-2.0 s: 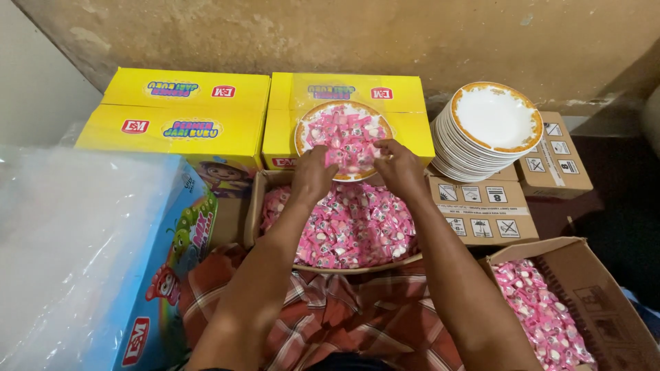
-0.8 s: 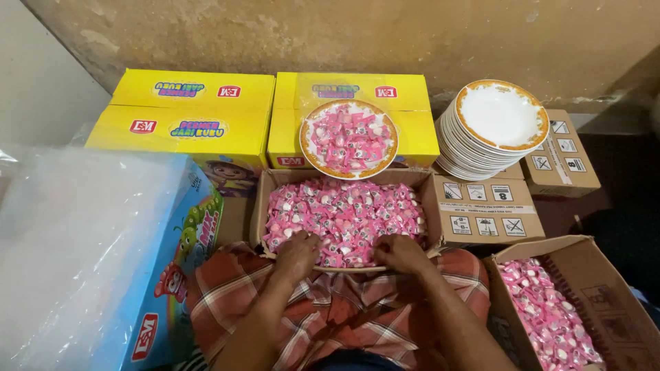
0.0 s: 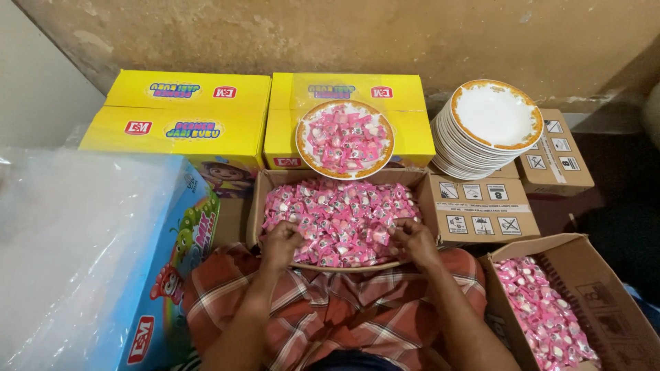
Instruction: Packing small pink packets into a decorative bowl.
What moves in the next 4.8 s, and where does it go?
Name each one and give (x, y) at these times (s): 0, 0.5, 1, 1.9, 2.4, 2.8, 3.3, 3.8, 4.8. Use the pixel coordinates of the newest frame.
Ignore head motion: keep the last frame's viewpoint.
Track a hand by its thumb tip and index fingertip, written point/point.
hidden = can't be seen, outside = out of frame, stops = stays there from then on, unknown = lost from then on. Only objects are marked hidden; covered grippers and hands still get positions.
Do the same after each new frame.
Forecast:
small bunch of pink packets: (296, 231) (315, 174) (326, 153) hidden hidden hidden hidden hidden hidden
small bunch of pink packets: (395, 229) (388, 175) (377, 152) hidden hidden hidden hidden hidden hidden
left hand: (300, 235)/(300, 228) (316, 179)/(313, 176) (325, 160)/(328, 149) (345, 169)/(338, 155) (344, 171)/(333, 151) (342, 173)/(330, 147) (341, 175)/(338, 159) (308, 227)/(299, 213) (303, 259)/(303, 260)
right hand: (391, 230)/(392, 224) (387, 184)/(389, 177) (378, 159)/(377, 144) (353, 164)/(358, 143) (350, 161)/(356, 145) (345, 160)/(354, 147) (348, 164)/(343, 155) (382, 230)/(384, 222) (388, 236)/(386, 233)

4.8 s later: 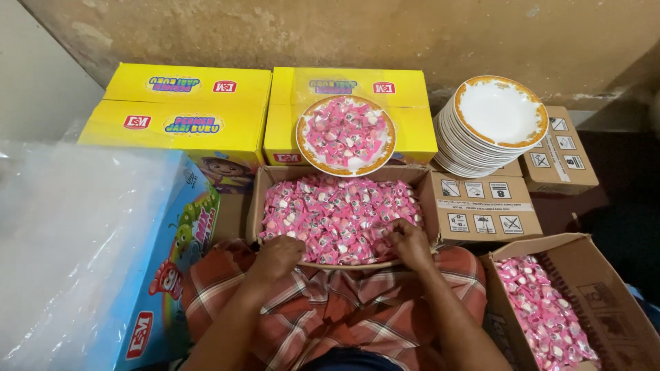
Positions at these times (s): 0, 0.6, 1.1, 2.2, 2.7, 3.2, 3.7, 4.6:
small bunch of pink packets: hidden (292, 241) (304, 194) hidden hidden hidden hidden hidden
small bunch of pink packets: (392, 233) (399, 226) (393, 193) hidden hidden hidden hidden hidden
small bunch of pink packets: hidden hidden hidden hidden (300, 234) (299, 230) (302, 232) (276, 195)
small bunch of pink packets: hidden hidden hidden hidden hidden hidden (380, 242) (406, 200)
left hand: (303, 256)/(303, 257) (294, 246)/(298, 242) (307, 197)/(304, 193) (298, 235)/(298, 228) (301, 240)/(303, 229) (296, 237)/(302, 228) (298, 240)/(305, 231) (283, 198)/(279, 187)
right hand: (388, 234)/(386, 231) (392, 228)/(392, 226) (387, 196)/(390, 196) (381, 245)/(378, 237) (378, 249)/(378, 237) (375, 250)/(380, 237) (379, 253)/(379, 239) (397, 203)/(398, 201)

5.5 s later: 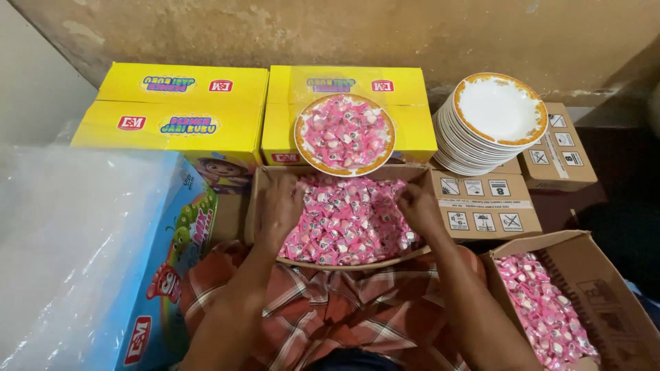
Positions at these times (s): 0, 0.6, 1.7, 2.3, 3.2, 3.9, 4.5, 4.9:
small bunch of pink packets: hidden hidden (301, 234) (303, 175) hidden hidden hidden hidden
small bunch of pink packets: hidden hidden (390, 232) (387, 187) hidden hidden hidden hidden
small bunch of pink packets: hidden hidden hidden hidden hidden hidden (300, 236) (288, 227)
left hand: (302, 182)/(296, 185) (310, 250)/(309, 241) (307, 243)/(307, 230) (314, 183)/(307, 175) (321, 249)/(310, 226) (311, 255)/(314, 247) (303, 238)/(307, 231) (302, 231)/(296, 221)
right hand: (398, 202)/(398, 196) (383, 250)/(380, 239) (390, 240)/(385, 229) (387, 195)/(391, 186) (377, 248)/(379, 235) (381, 248)/(377, 233) (381, 246)/(380, 234) (387, 240)/(390, 230)

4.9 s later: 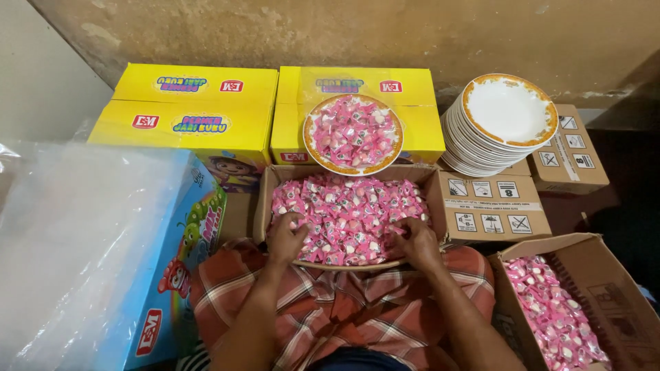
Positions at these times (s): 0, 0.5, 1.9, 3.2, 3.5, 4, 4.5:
small bunch of pink packets: (296, 223) (314, 171) hidden hidden hidden hidden hidden
small bunch of pink packets: (397, 230) (390, 171) hidden hidden hidden hidden hidden
small bunch of pink packets: hidden hidden hidden hidden (310, 226) (301, 214) (339, 150)
small bunch of pink packets: hidden hidden hidden (388, 222) (390, 221) (400, 216) (389, 151)
left hand: (309, 226)/(304, 217) (321, 173)/(315, 163) (321, 245)/(320, 231) (320, 240)/(322, 232) (314, 230)/(314, 225) (308, 221)/(306, 221) (344, 156)/(335, 147)
right hand: (394, 236)/(397, 227) (384, 178)/(394, 169) (376, 245)/(375, 231) (385, 229)/(388, 220) (385, 230)/(386, 217) (396, 218)/(397, 216) (385, 155)/(393, 146)

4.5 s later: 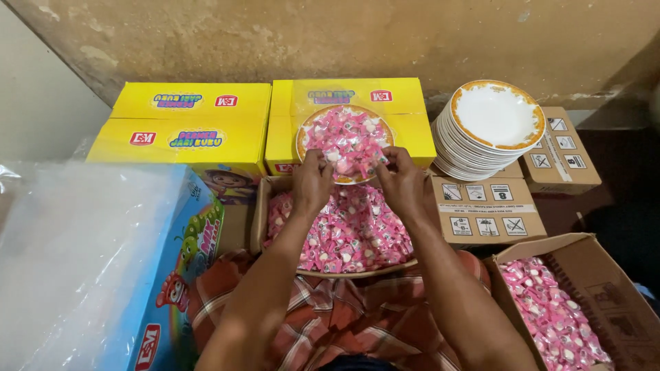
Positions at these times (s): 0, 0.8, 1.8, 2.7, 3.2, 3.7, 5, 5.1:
small bunch of pink packets: hidden hidden hidden hidden hidden (373, 245) (374, 150) (377, 147)
left hand: (335, 164)/(326, 156) (341, 174)/(336, 153) (345, 162)/(333, 142) (336, 178)/(331, 154) (312, 231)/(300, 210) (314, 253)/(315, 244) (332, 145)/(328, 139) (328, 142)/(325, 134)
right hand: (375, 162)/(382, 153) (350, 173)/(353, 158) (348, 166)/(353, 144) (345, 189)/(348, 160) (377, 223)/(378, 210) (375, 253)/(371, 242) (368, 156)/(372, 146) (370, 150)/(373, 144)

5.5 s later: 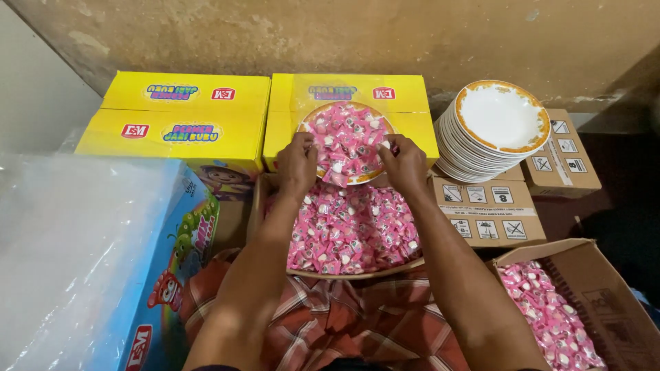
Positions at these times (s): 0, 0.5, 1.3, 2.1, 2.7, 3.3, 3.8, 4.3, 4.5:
small bunch of pink packets: (311, 145) (335, 169) hidden hidden hidden hidden hidden hidden hidden
small bunch of pink packets: (386, 145) (390, 163) (380, 215) (374, 245) (391, 223) (363, 164) hidden hidden hidden
small bunch of pink packets: hidden hidden hidden hidden (310, 222) (318, 158) hidden hidden hidden
left hand: (315, 147)/(313, 140) (336, 187)/(335, 175) (348, 183)/(337, 164) (322, 250)/(316, 246) (314, 219)/(309, 216) (329, 159)/(320, 154) (316, 189)/(310, 189) (324, 268)/(323, 260) (320, 261)/(322, 246)
right hand: (378, 148)/(386, 142) (378, 168)/(383, 162) (373, 218)/(379, 211) (375, 252)/(373, 240) (385, 226)/(391, 219) (366, 168)/(369, 162) (391, 196)/(392, 194) (371, 261)/(366, 250) (372, 257)/(370, 251)

